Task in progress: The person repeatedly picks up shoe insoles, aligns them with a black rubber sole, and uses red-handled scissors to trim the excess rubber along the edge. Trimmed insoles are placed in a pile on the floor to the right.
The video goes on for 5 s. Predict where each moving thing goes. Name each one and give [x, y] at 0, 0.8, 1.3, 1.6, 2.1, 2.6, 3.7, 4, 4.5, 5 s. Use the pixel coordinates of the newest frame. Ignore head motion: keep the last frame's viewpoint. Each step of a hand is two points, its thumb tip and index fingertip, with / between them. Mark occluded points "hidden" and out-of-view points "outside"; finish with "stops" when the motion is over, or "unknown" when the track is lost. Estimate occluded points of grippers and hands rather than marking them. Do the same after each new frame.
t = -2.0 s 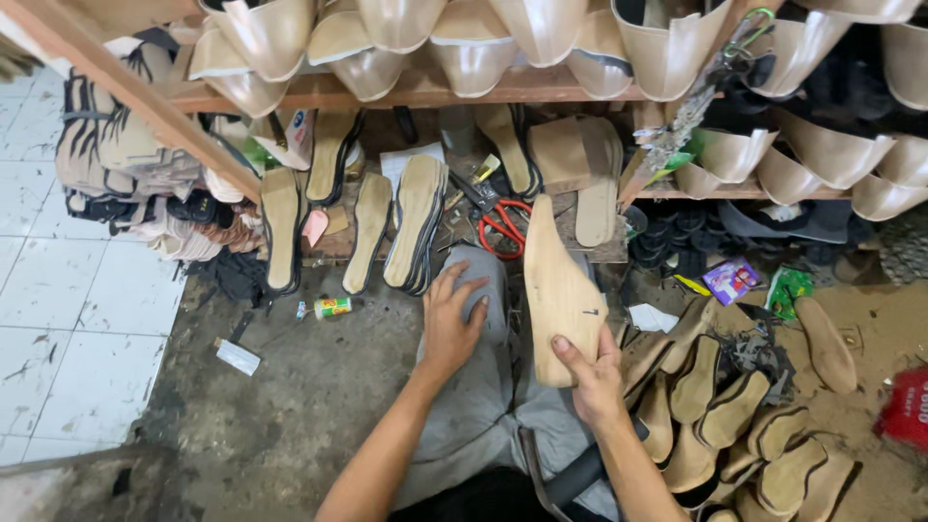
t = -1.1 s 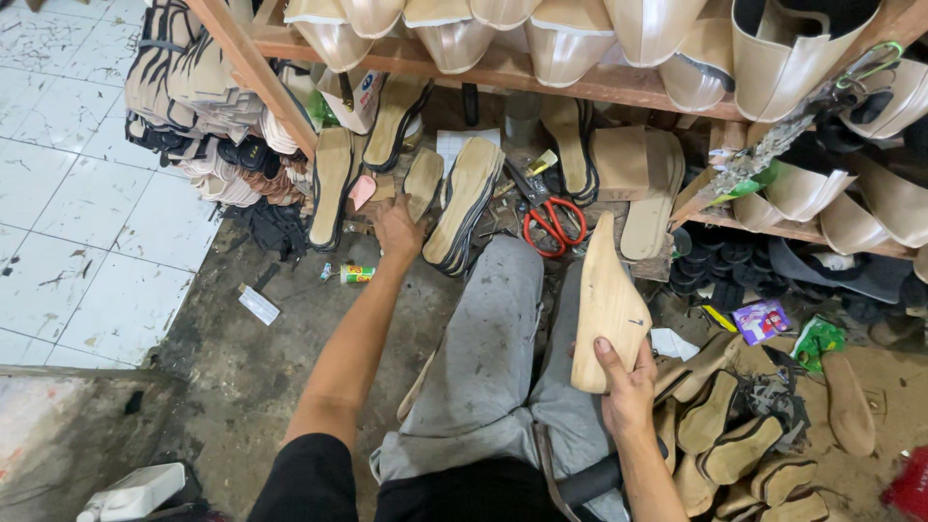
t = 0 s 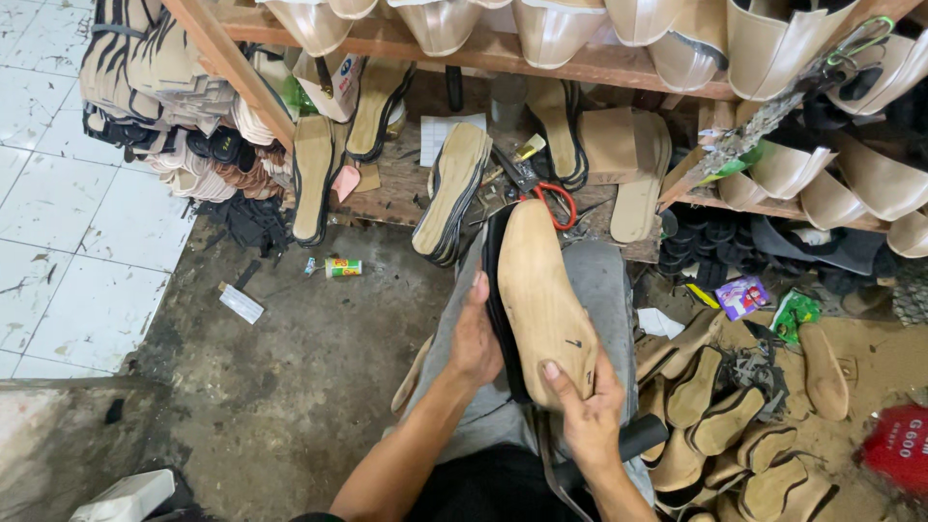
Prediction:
wooden shoe last: [544, 304] [521, 273] [520, 230] [518, 230] [521, 255] [539, 294] [597, 278] [581, 275] [583, 281] [585, 283]
tan insole with black rubber edge: [497, 297] hidden hidden hidden [480, 215] [500, 241] [584, 260] [564, 262] stops
left hand: [482, 278]/[502, 246] [492, 222]/[541, 221] [483, 179]/[541, 175] [481, 180]/[539, 175] [480, 222]/[533, 191] [475, 244]/[551, 226] [569, 267]/[594, 235] [554, 281]/[556, 273] [558, 287]/[559, 277] [560, 289]/[564, 283]
right hand: [549, 368]/[574, 327] [575, 364]/[575, 308] [551, 338]/[574, 286] [549, 337]/[571, 285] [553, 365]/[547, 314] [567, 410]/[552, 341] [582, 334]/[558, 283] [586, 333]/[558, 281] [576, 210]/[571, 206] [580, 230]/[580, 223]

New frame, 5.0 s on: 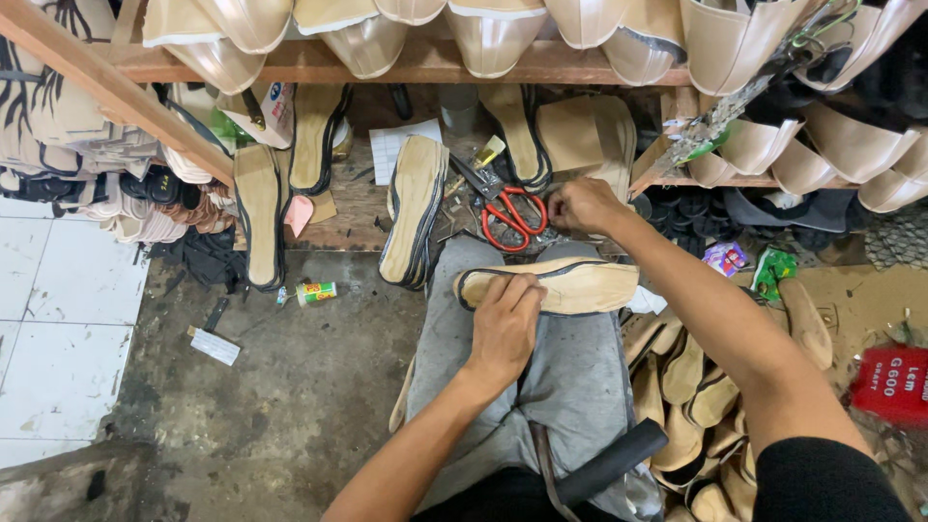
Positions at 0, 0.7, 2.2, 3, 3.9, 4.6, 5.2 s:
wooden shoe last: [566, 290] [565, 290] [567, 286] [567, 281] [559, 281] [563, 281] [523, 237]
tan insole with black rubber edge: [542, 278] [543, 278] [543, 273] [542, 274] [542, 268] [540, 265] [487, 209]
cobbler's hammer with black handle: [594, 473] [594, 473] [594, 473] [601, 332] [616, 332] [597, 400] [602, 498]
left hand: [541, 299]/[544, 293] [539, 302]/[542, 294] [540, 295]/[543, 284] [541, 294]/[542, 283] [548, 298]/[537, 252] [528, 301]/[538, 266] [510, 246]/[537, 229]
right hand: [553, 224]/[552, 216] [549, 219]/[545, 214] [567, 383]/[571, 351] [577, 354]/[581, 344] [588, 353]/[598, 324] [602, 424]/[601, 397] [591, 369]/[585, 355]

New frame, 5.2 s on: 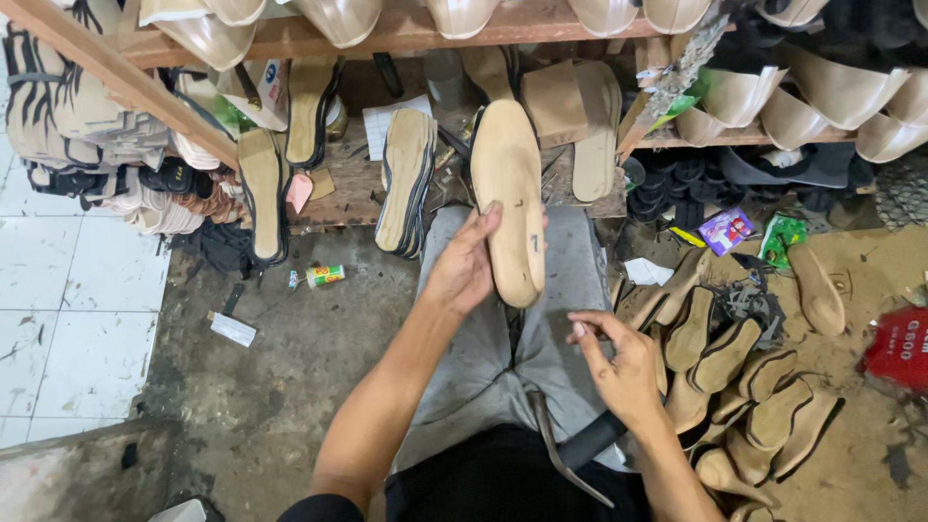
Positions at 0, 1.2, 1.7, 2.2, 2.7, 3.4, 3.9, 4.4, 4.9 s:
wooden shoe last: [509, 200] [461, 313] [454, 351] [473, 344] [478, 352] [433, 368] [466, 353] [460, 325] [557, 327]
tan insole with black rubber edge: [473, 174] [427, 233] [417, 266] [450, 242] [471, 254] [459, 291] [470, 263] [523, 267] [570, 271]
red-handled scissors: [457, 146] [457, 146] [473, 172] [495, 310] [519, 325] [548, 324] [545, 306] [556, 317] [706, 279]
left hand: [496, 208]/[524, 193] [450, 265]/[443, 245] [435, 295]/[434, 287] [463, 276]/[469, 263] [486, 296]/[492, 276] [490, 332]/[494, 311] [490, 303]/[494, 279] [416, 258]/[422, 234] [505, 393]/[500, 327]
right hand: [581, 327]/[576, 315] [516, 334]/[506, 305] [498, 191]/[508, 159] [529, 319]/[538, 292] [536, 321]/[561, 307] [581, 332]/[601, 312] [559, 320]/[579, 297] [551, 367]/[546, 335] [624, 313]/[641, 276]

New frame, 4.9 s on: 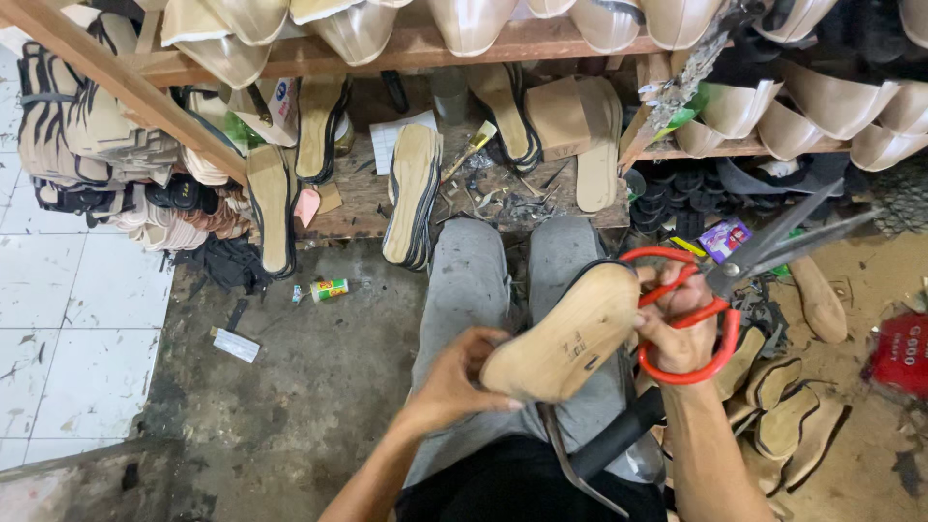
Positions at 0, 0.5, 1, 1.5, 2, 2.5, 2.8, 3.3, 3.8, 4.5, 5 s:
wooden shoe last: [566, 336] [435, 241] [409, 228] [425, 226] [424, 229] [405, 238] [396, 255] [409, 250] [504, 250] [683, 354] [688, 241]
tan insole with black rubber edge: [577, 280] [453, 208] [430, 195] [445, 194] [444, 196] [420, 208] [449, 216] [494, 229] [535, 241] hidden hidden
red-handled scissors: [718, 283] [574, 315] [550, 319] [550, 321] [548, 320] [537, 235] [513, 187] [496, 187] [505, 188] stops
left hand: [515, 403]/[509, 338] [516, 303]/[500, 271] [499, 286]/[472, 250] [503, 297]/[481, 258] [501, 302]/[478, 258] [470, 287]/[453, 255] [456, 284]/[438, 262] [467, 284]/[450, 260] [547, 314]/[536, 286] [482, 312]/[482, 276] [499, 286]/[487, 244]
right hand: [632, 321]/[648, 284] [560, 326]/[544, 323] [527, 335]/[555, 326] [532, 325]/[561, 327] [536, 324]/[558, 322] [542, 246]/[562, 233] [518, 207]/[533, 179] [507, 206]/[506, 190] [563, 317]/[543, 307] [697, 394]/[680, 403] [673, 258]/[655, 259]

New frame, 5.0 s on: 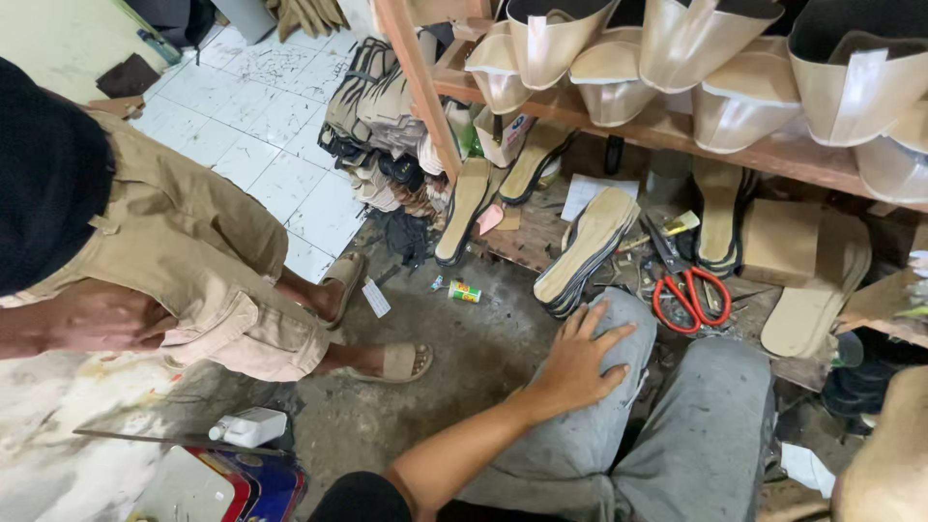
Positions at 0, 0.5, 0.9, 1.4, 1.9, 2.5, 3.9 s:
wooden shoe last: [896, 449] [774, 383] [772, 386] [760, 384] [757, 385] outside hidden
left hand: [624, 372]/[633, 326] [656, 377]/[673, 340] outside outside [631, 422]/[658, 394] [603, 386]/[621, 357] [582, 337]/[593, 317]
right hand: [862, 458]/[834, 445] [763, 452]/[749, 436] [774, 448]/[738, 451] [751, 446]/[731, 444] [756, 448]/[727, 446] outside [833, 506]/[834, 492]

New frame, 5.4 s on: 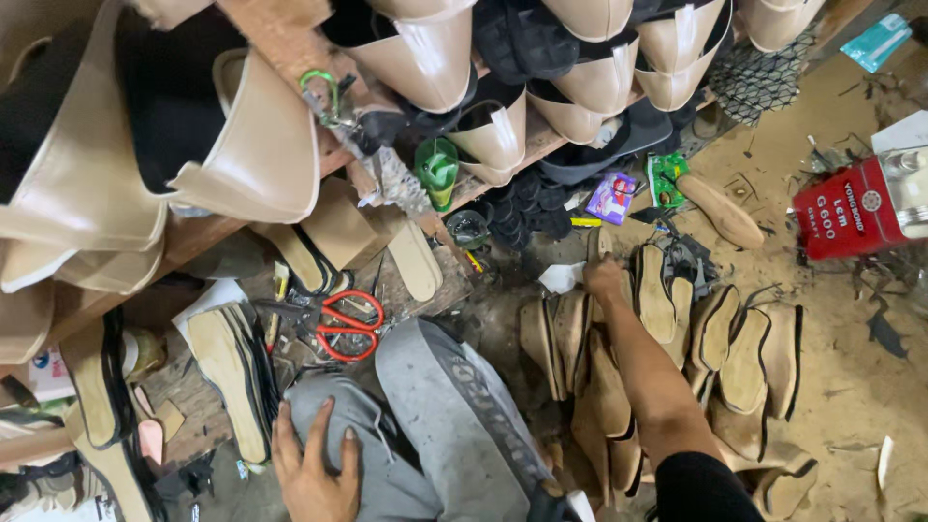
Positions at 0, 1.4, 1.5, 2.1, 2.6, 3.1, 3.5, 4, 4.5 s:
wooden shoe last: [599, 254] [455, 461] [433, 452] [461, 374] [464, 373] [465, 375] [441, 398] [396, 431] [342, 391]
tan insole with black rubber edge: [228, 381] [228, 381] [228, 381] [233, 354] [220, 354] [204, 369] [295, 467] [298, 475] hidden
left hand: [349, 434]/[327, 403] [413, 438]/[448, 405] [405, 435]/[426, 397] [275, 338]/[223, 327] [280, 330]/[205, 316] [227, 346]/[183, 308] [270, 429]/[311, 373] [338, 424]/[351, 378] [270, 372]/[319, 324]
right hand: [574, 259]/[585, 256] [511, 451]/[488, 443] [492, 479]/[464, 462] [475, 422]/[474, 372] [476, 418]/[476, 374] [477, 420]/[479, 376] [461, 453]/[461, 398] [423, 489]/[425, 404] [426, 458]/[414, 392]

